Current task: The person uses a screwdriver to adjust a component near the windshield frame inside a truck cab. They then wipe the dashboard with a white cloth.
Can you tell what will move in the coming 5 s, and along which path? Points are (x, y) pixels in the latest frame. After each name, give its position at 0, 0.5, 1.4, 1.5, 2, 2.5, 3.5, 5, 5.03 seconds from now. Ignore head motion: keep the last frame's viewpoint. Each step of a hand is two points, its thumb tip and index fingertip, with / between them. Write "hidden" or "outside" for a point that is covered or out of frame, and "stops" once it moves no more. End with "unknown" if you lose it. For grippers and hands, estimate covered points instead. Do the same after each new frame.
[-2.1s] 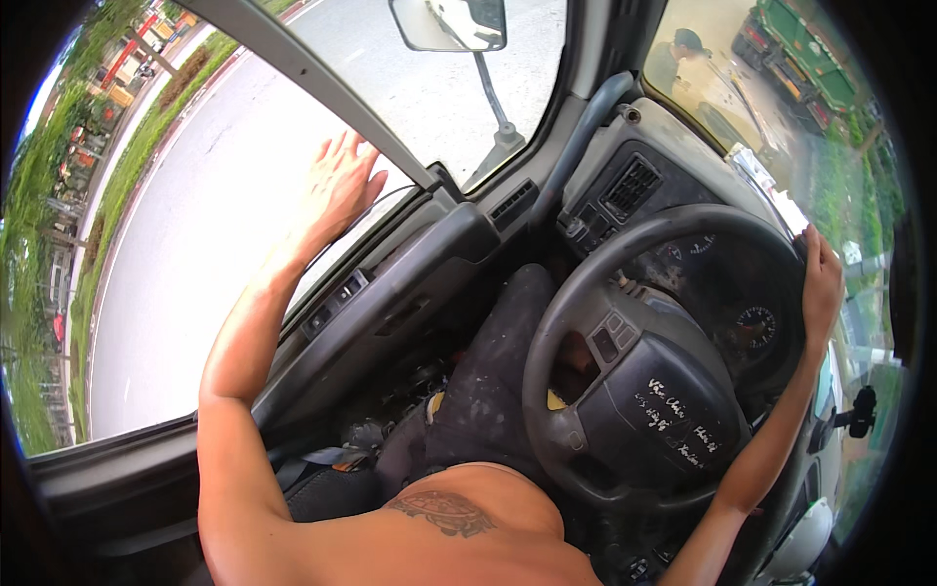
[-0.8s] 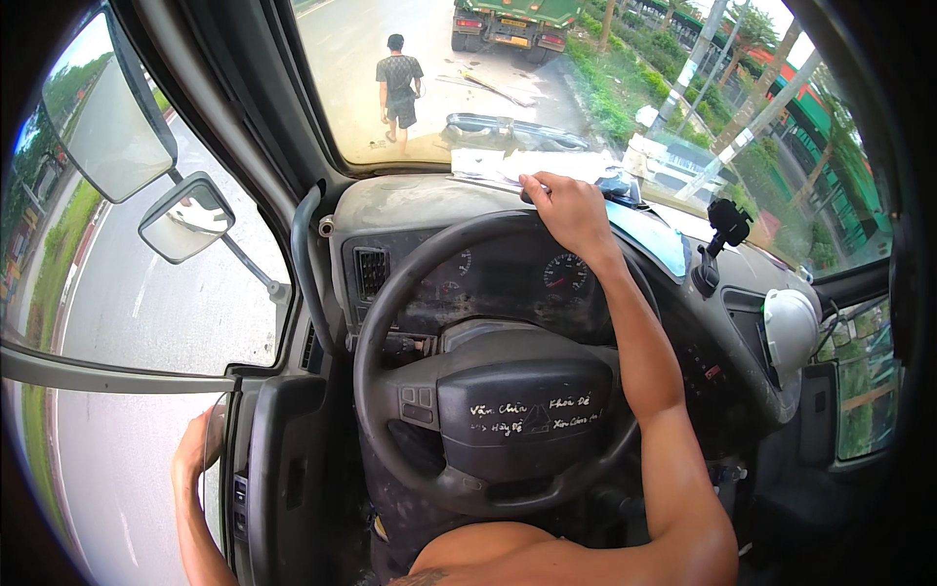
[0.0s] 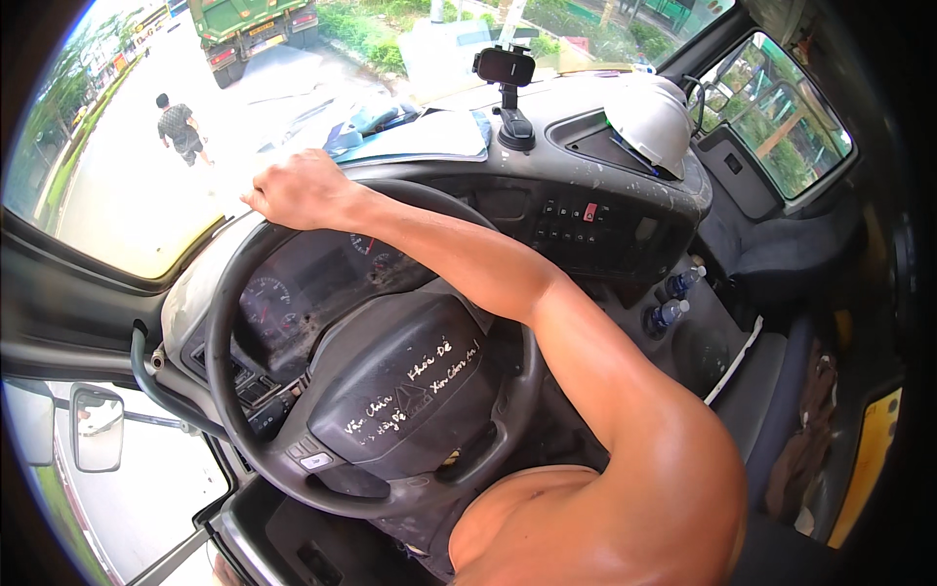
left hand: (228, 536)/(222, 530) (219, 534)/(218, 531) (232, 559)/(237, 557) stops

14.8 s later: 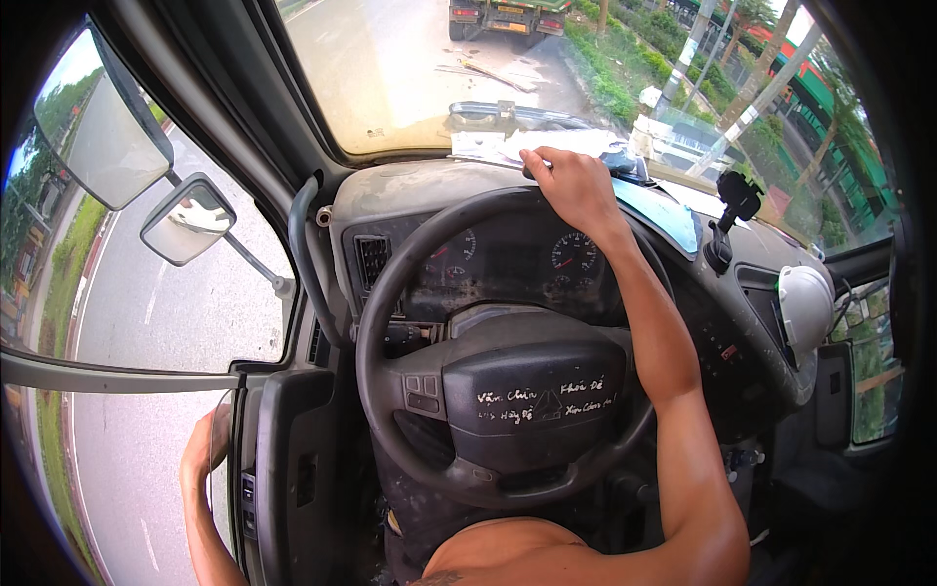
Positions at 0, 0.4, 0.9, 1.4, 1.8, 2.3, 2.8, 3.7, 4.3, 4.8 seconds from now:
screwdriver with orange and black handle: (529, 171) (529, 171) (529, 171) (529, 171) (527, 171) (529, 171) (528, 172) (548, 169) (562, 162) (560, 128)
left hand: (228, 417)/(233, 419) (228, 417)/(234, 420) (228, 416)/(234, 420) (229, 416)/(234, 420) (230, 417)/(234, 419) (228, 417)/(233, 420) (229, 417)/(233, 419) (239, 415)/(243, 409) (242, 409)/(248, 404) (228, 418)/(232, 411)

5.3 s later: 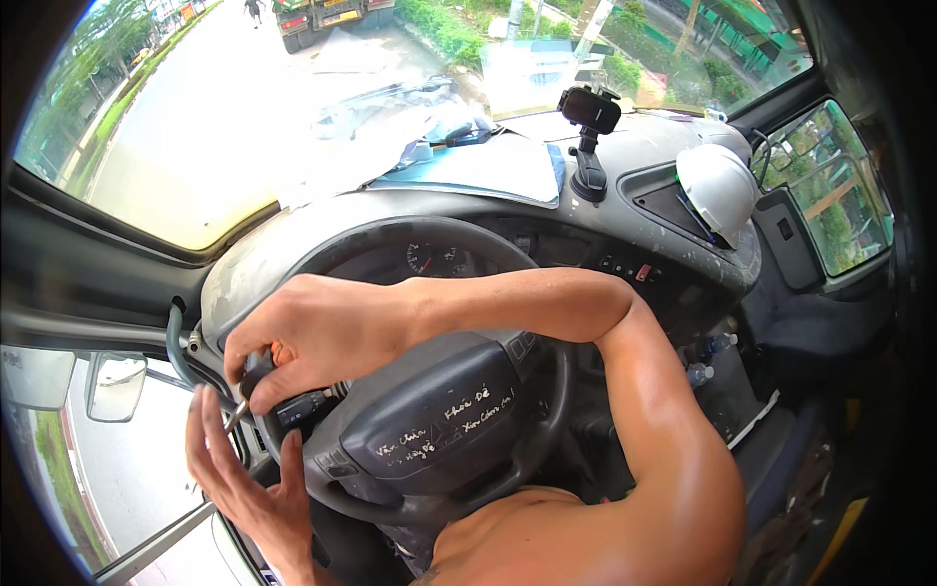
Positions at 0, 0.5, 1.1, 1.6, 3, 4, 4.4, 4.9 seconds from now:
screwdriver with orange and black handle: (256, 381) (274, 274) (271, 235) (271, 235) (240, 246) hidden hidden hidden
crumpled white printed paper: (373, 151) (373, 151) (434, 87) (416, 136) (763, 272) (706, 477) stops
smartphone with patterned case: hidden hidden hidden hidden (645, 441) (645, 441) (635, 439) (652, 389)
left hand: (249, 434)/(199, 407) (283, 295)/(260, 281) (276, 251)/(260, 252) (275, 251)/(260, 252) (240, 260)/(231, 261) (212, 262)/(208, 253) unknown
right hand: (267, 406)/(239, 368) (401, 162)/(407, 132) (465, 63)/(455, 42) (452, 137)/(421, 108) (761, 253)/(777, 236) (633, 465)/(645, 435) (617, 462)/(635, 437) (624, 389)/(651, 395)

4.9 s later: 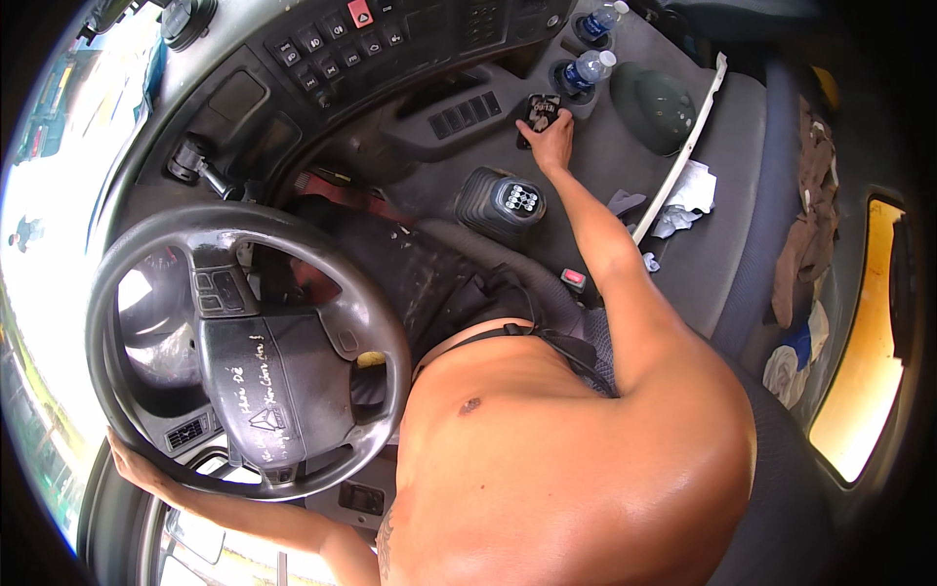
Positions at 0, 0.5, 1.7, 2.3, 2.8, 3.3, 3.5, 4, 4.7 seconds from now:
screwdriver with orange and black handle: hidden hidden (116, 406) (115, 403) (122, 392) (128, 382) (117, 399) (116, 396) (112, 405)
white printed paper sheet: hidden hidden (80, 258) hidden (673, 104) (712, 223) (631, 298) stops
blue and white paper booklet: (124, 110) (124, 110) (124, 110) (124, 110) (124, 110) (124, 110) (124, 110) (124, 110) (702, 106)
smartphone with patterned case: (539, 117) (530, 131) hidden (506, 156) stops
left hand: (108, 435)/(108, 424) (112, 437)/(110, 427) (109, 421)/(126, 413) (110, 426)/(126, 417) (116, 432)/(117, 419) (123, 426)/(125, 413) (119, 431)/(129, 424) (114, 422)/(128, 416) (114, 432)/(126, 426)
right hand: (520, 124)/(559, 113) (530, 118)/(556, 107) (109, 169)/(100, 167) unknown

